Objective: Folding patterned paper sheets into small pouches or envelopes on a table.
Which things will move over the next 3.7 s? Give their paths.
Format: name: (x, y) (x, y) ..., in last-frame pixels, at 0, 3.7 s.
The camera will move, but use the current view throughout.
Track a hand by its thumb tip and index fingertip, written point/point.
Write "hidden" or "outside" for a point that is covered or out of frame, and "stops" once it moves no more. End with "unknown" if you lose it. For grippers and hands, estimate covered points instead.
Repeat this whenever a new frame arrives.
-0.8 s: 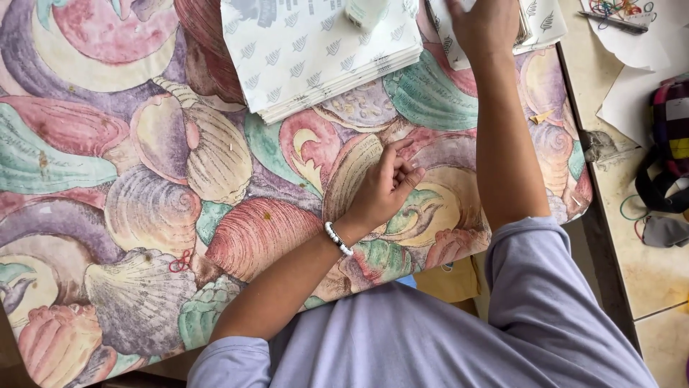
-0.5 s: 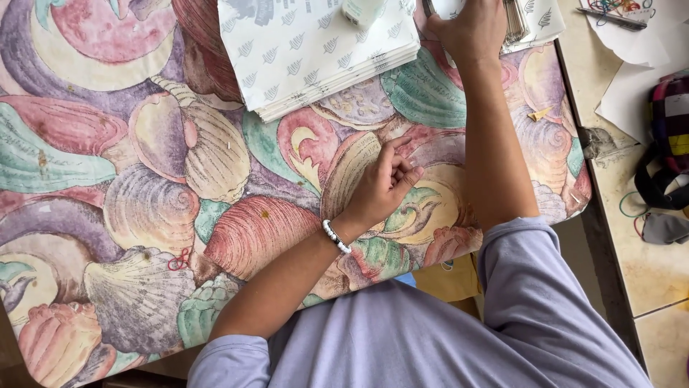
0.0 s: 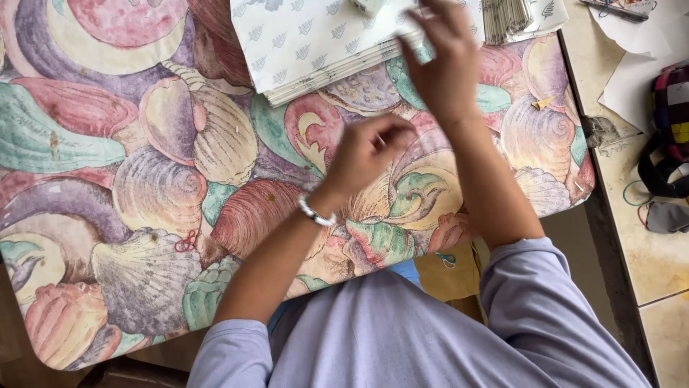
right hand: (374, 49)/(383, 25) (282, 97)/(285, 74)

